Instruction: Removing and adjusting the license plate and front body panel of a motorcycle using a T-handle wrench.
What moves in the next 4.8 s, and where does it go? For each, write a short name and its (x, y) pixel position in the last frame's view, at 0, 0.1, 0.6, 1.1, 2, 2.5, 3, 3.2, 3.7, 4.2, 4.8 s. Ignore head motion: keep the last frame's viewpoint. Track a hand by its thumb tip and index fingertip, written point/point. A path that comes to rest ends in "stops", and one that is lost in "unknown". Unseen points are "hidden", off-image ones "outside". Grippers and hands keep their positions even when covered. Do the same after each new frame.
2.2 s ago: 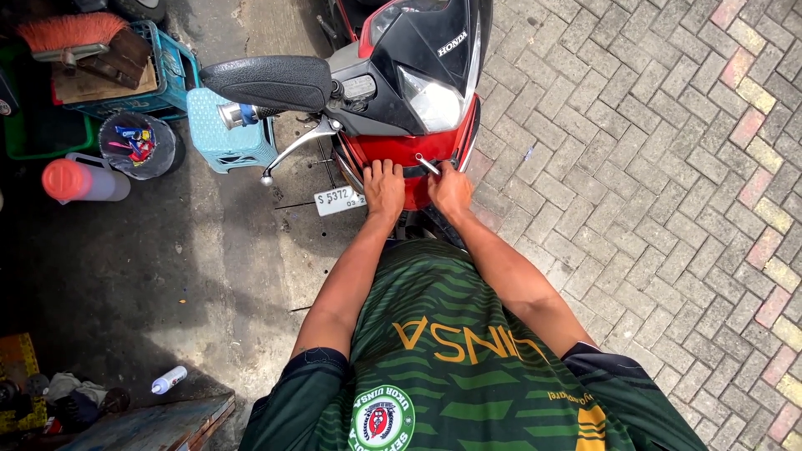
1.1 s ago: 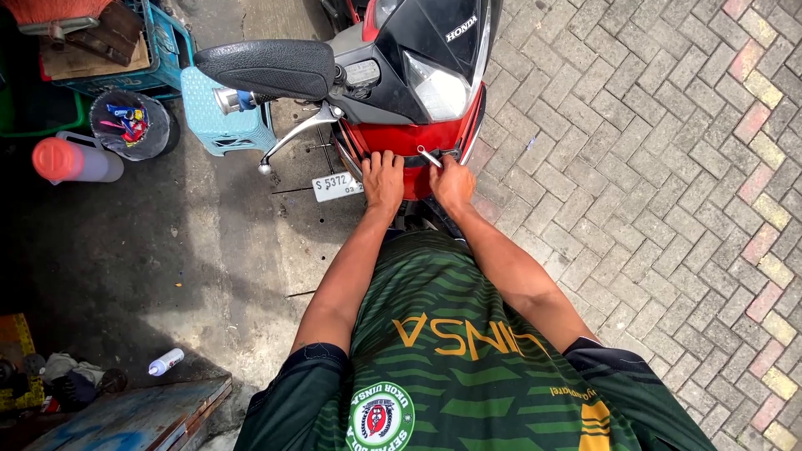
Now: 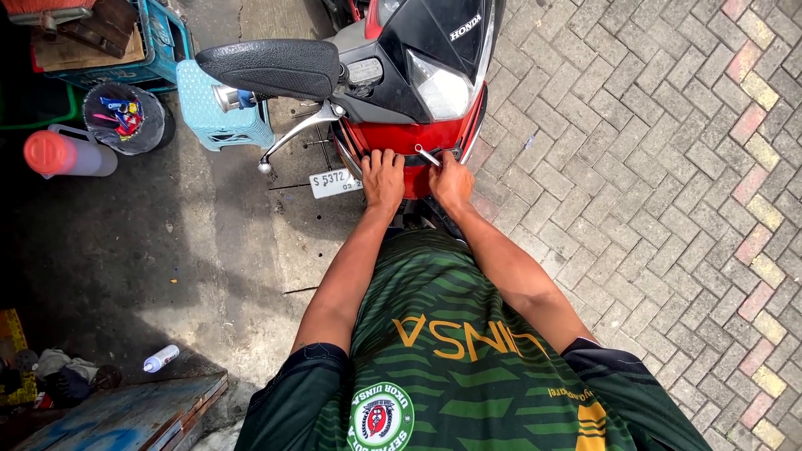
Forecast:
small silver wrench: (429, 155) (428, 155) (430, 155) (430, 155) (429, 156) (446, 155) stops
left hand: (399, 163)/(398, 160) (400, 163)/(398, 159) (404, 164)/(398, 159) (404, 167)/(397, 159) (404, 168)/(397, 161) (397, 175)/(400, 179) (400, 163)/(400, 171) (397, 164)/(403, 169) stops

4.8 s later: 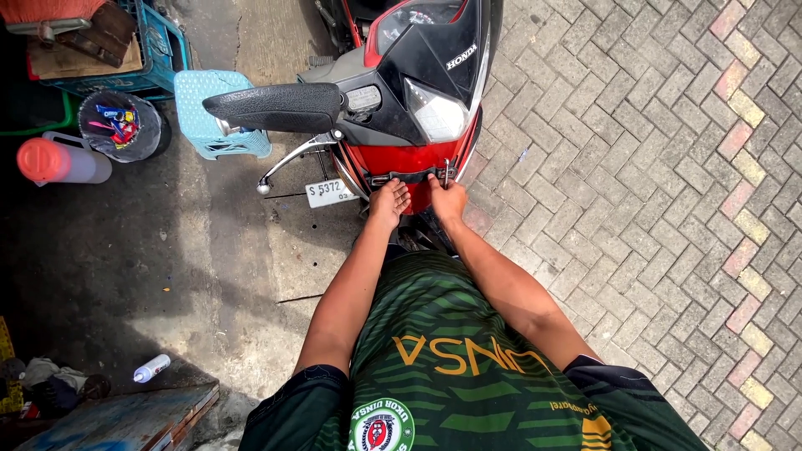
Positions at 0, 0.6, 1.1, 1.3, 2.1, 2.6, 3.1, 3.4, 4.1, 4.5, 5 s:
small silver wrench: (447, 173) (449, 171) (448, 171) (449, 170) (448, 169) (446, 167) (443, 165) (443, 165) (428, 176) stops

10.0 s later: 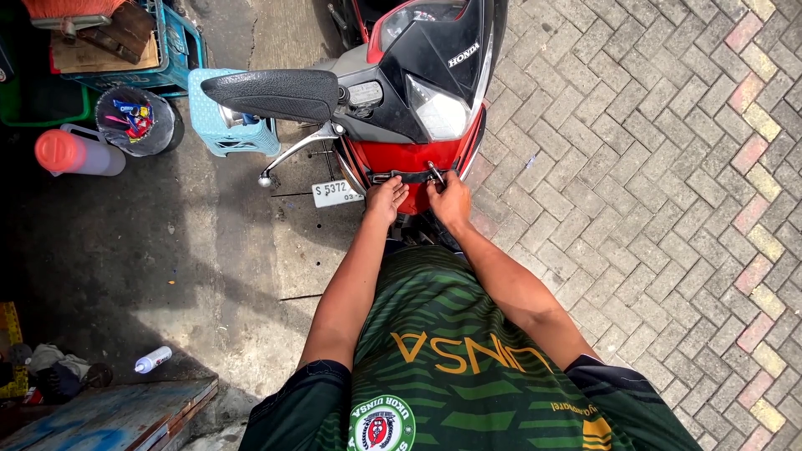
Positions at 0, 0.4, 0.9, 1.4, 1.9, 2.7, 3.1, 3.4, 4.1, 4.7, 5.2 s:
small silver wrench: (435, 173) (434, 175) (435, 176) (437, 178) (441, 182) (449, 235) (439, 253) (372, 289) (274, 284) (234, 232) (220, 157)
black license plate bracket: (412, 177) (412, 176) (412, 178) (410, 180) (410, 183) (420, 239) (401, 248) (344, 262) (241, 315) (208, 246) (182, 172)
left hand: (400, 176)/(399, 181) (396, 181)/(399, 181) (395, 182)/(397, 182) (394, 177)/(391, 181) (396, 183)/(386, 178) (403, 246)/(395, 245) (378, 243)/(383, 247) (322, 248)/(338, 246) (225, 306)/(232, 297) (189, 244)/(191, 244) (156, 175)/(157, 179)
right hand: (430, 185)/(438, 184) (430, 186)/(441, 180) (430, 188)/(441, 184) (428, 188)/(441, 185) (427, 190)/(443, 187) (439, 238)/(448, 233) (419, 261)/(427, 260) (374, 283)/(371, 284) (267, 296)/(266, 292) (227, 242)/(227, 235) (207, 174)/(216, 171)

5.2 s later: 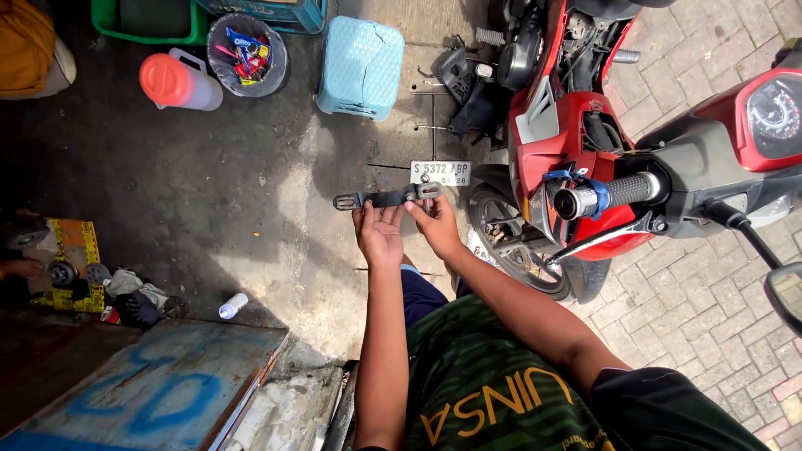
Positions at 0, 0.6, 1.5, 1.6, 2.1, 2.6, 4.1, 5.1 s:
small silver wrench: (426, 185) (414, 174) (425, 169) (424, 161) (440, 131) (456, 133) (439, 130) (420, 103)
black license plate bracket: (387, 198) (372, 182) (406, 163) (411, 156) (422, 121) (441, 115) stops
left hand: (366, 200)/(365, 203) (351, 184)/(350, 181) (397, 154)/(396, 157) (401, 147)/(400, 150) (415, 113)/(416, 113) (406, 97)/(406, 90) (404, 106)/(394, 77) (407, 108)/(397, 80)
right hand: (409, 201)/(419, 200) (393, 185)/(400, 186) (413, 176)/(427, 180) (414, 166)/(427, 173) (429, 134)/(433, 140) (444, 131)/(444, 138) (435, 131)/(437, 133) (422, 105)/(422, 104)

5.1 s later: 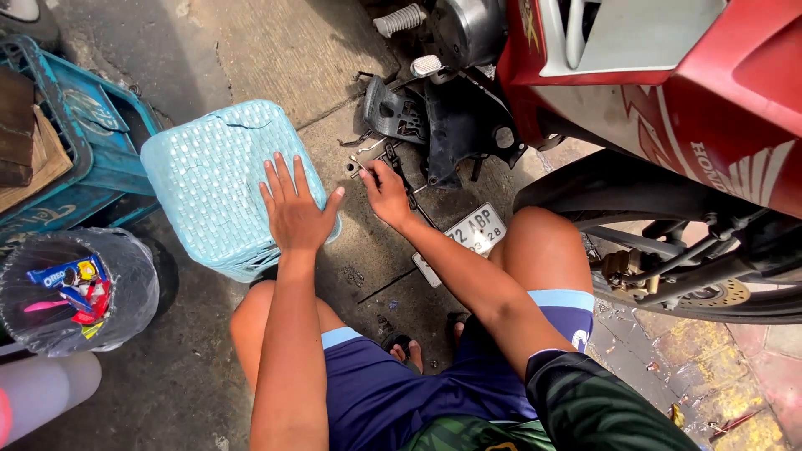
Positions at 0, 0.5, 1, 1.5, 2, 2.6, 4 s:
small silver wrench: (361, 169) (417, 154) (449, 124) (460, 129) (517, 81) outside hidden
left hand: (343, 190)/(296, 158) (344, 190)/(295, 154) (342, 193)/(291, 157) (342, 201)/(288, 165) outside unknown
right hand: (366, 169)/(364, 168) (421, 153)/(419, 167) (451, 130)/(443, 121) (461, 131)/(450, 127) (525, 92)/(509, 85) outside unknown

